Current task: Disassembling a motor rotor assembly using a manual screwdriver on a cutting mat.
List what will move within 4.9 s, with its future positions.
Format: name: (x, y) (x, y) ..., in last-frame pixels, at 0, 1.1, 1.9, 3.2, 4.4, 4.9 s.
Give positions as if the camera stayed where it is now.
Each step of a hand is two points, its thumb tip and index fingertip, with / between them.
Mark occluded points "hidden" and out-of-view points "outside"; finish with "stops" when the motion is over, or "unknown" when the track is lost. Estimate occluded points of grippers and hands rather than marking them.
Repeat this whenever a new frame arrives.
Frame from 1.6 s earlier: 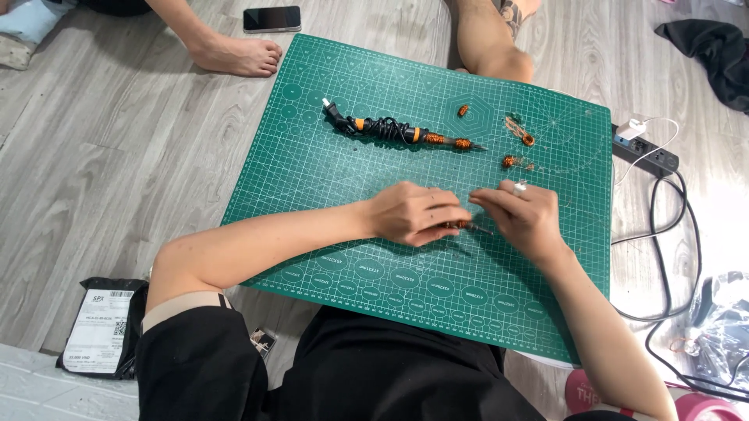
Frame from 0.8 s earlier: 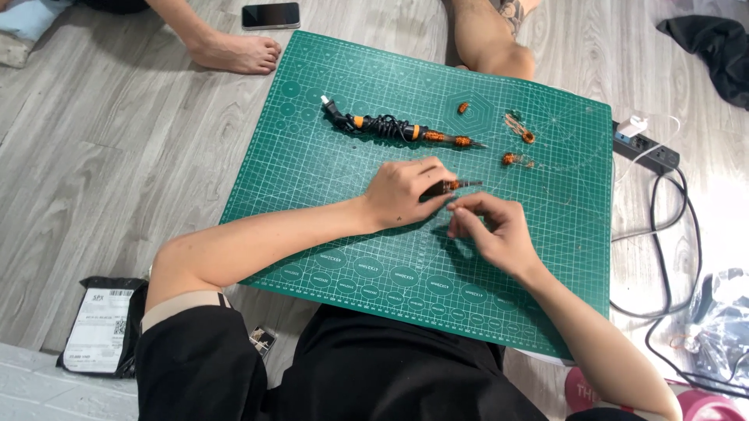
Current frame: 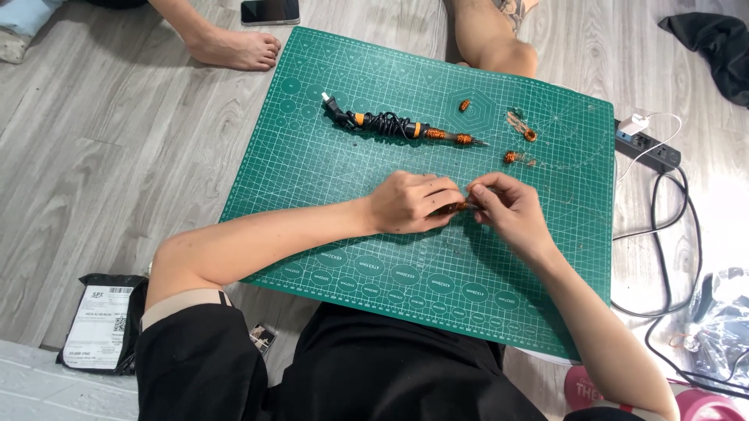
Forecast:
brown-handled screwdriver with copper coils: (447, 208) (449, 197) (447, 193) (434, 188) (433, 185) (444, 188)
left hand: (456, 208)/(459, 198) (451, 190)/(451, 193) (446, 182)/(444, 191) (454, 202)/(446, 180) (443, 188)/(453, 178) (456, 200)/(464, 179)
right hand: (477, 189)/(471, 191) (499, 199)/(498, 194) (486, 187)/(492, 176) (465, 204)/(457, 200) (464, 201)/(462, 189) (466, 192)/(464, 189)

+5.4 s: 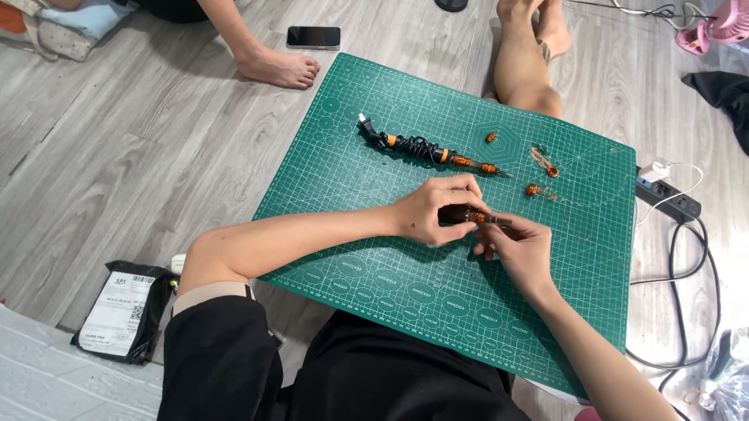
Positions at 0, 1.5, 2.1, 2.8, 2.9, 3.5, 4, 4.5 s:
brown-handled screwdriver with copper coils: (460, 214) (466, 223) (470, 211) (476, 212) (475, 214) (471, 217) (465, 214) (461, 200)
left hand: (476, 227)/(486, 215) (477, 230)/(498, 213) (475, 224)/(490, 198) (476, 214)/(500, 199) (472, 211)/(498, 200) (472, 225)/(493, 202) (467, 217)/(491, 203) (468, 208)/(482, 186)

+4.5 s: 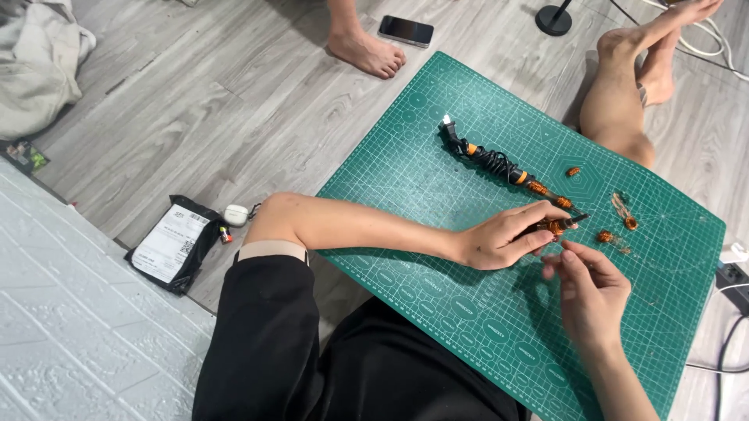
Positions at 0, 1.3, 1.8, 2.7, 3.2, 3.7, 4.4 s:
brown-handled screwdriver with copper coils: (542, 228) (530, 241) (535, 225) (553, 205) (540, 193) (542, 194) (544, 180)
left hand: (547, 238)/(569, 219) (543, 254)/(556, 241) (546, 236)/(558, 223) (553, 201)/(558, 186) (546, 183)/(550, 176) (545, 185)/(549, 174) (548, 160)/(549, 155)
right hand: (570, 259)/(567, 246) (554, 269)/(549, 256) (561, 273)/(553, 253) (540, 272)/(547, 263) (582, 276)/(587, 271) (564, 289)/(580, 289) (556, 255)/(578, 262)

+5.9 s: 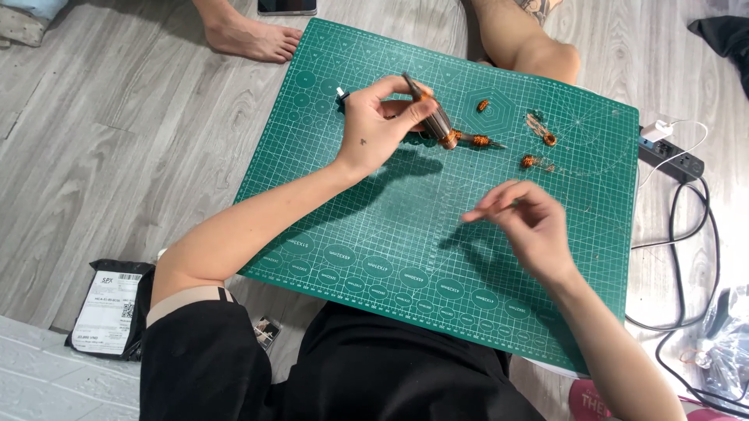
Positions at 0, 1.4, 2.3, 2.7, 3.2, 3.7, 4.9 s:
brown-handled screwdriver with copper coils: (433, 117) (421, 102) (436, 149) (436, 136) (429, 127) (437, 134) (424, 134)
left hand: (433, 108)/(429, 94) (404, 81)/(408, 91) (437, 130)/(442, 126) (446, 129)/(443, 119) (441, 123)/(441, 114) (448, 132)/(458, 120) (422, 105)/(444, 120)
right hand: (492, 212)/(501, 209) (468, 236)/(469, 233) (587, 166)/(581, 183) (576, 212)/(578, 217) (543, 198)/(569, 212) (561, 186)/(586, 188) (462, 219)/(476, 188)

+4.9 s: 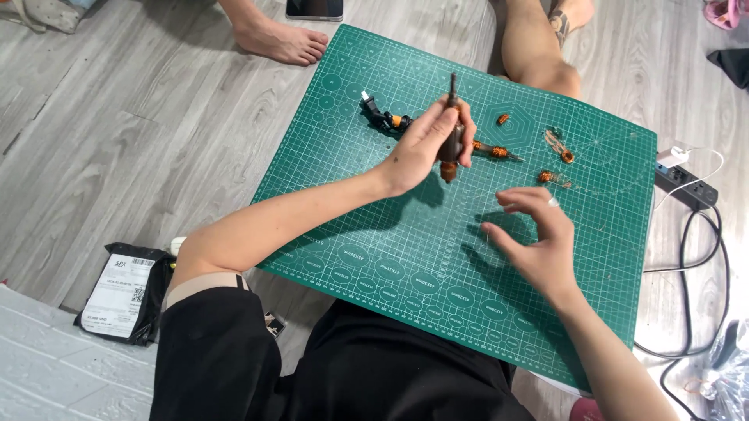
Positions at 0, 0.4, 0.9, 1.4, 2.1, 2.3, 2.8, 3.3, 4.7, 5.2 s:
brown-handled screwdriver with copper coils: (451, 138) (466, 170) (465, 182) (462, 181) (456, 164) (450, 161) (452, 164) (433, 126) stops
thin copper wire strand: (488, 242) (485, 267) (510, 285) (511, 282) (487, 266) (481, 261) (465, 251) hidden hidden hidden
left hand: (451, 109)/(472, 125) (470, 145)/(487, 162) (474, 157)/(489, 175) (464, 146)/(482, 165) (448, 129)/(468, 144) (437, 124)/(458, 136) (446, 126)/(464, 139) (420, 95)/(440, 103) (411, 81)/(426, 94) (427, 81)/(440, 101)
right hand: (482, 224)/(499, 194) (472, 222)/(478, 208) (487, 213)/(485, 215) (494, 207)/(493, 220) (453, 237)/(451, 244) (462, 228)/(459, 234) (467, 228)/(466, 233) (474, 264)/(477, 265) (438, 292)/(437, 290) (607, 200)/(612, 205)

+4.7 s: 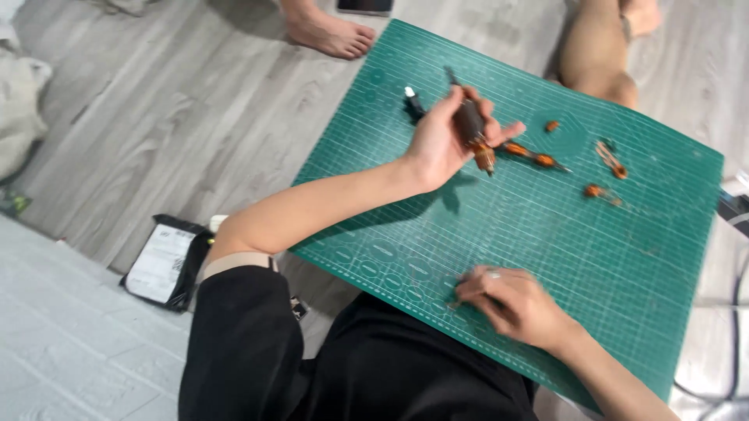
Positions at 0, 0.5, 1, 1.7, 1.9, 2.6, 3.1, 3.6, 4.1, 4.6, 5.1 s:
brown-handled screwdriver with copper coils: (470, 123) (469, 128) (476, 148) (493, 168) (497, 168) (498, 171) (515, 176) (513, 189) (512, 218) (514, 200) (513, 216)
green cutting mat: (504, 207) (504, 207) (504, 207) (507, 197) (495, 195) (482, 191) (507, 199) stops
left hand: (455, 83)/(470, 97) (473, 84)/(484, 105) (493, 146)/(484, 162) (507, 175)/(489, 175) (508, 172)/(490, 178) (509, 171)/(493, 183) (526, 177)/(516, 183) (531, 189)/(527, 186) (536, 221)/(529, 210) (541, 205)/(534, 193) (534, 225)/(538, 210)
right hand: (465, 299)/(464, 297) (659, 221)/(665, 226) (681, 257)/(701, 252) (677, 185)/(713, 193) (679, 152)/(700, 187) (693, 131)/(710, 156) (661, 129)/(665, 115) (561, 208)/(545, 203) (586, 200)/(554, 201) (536, 224)/(532, 217) (556, 207)/(557, 206)

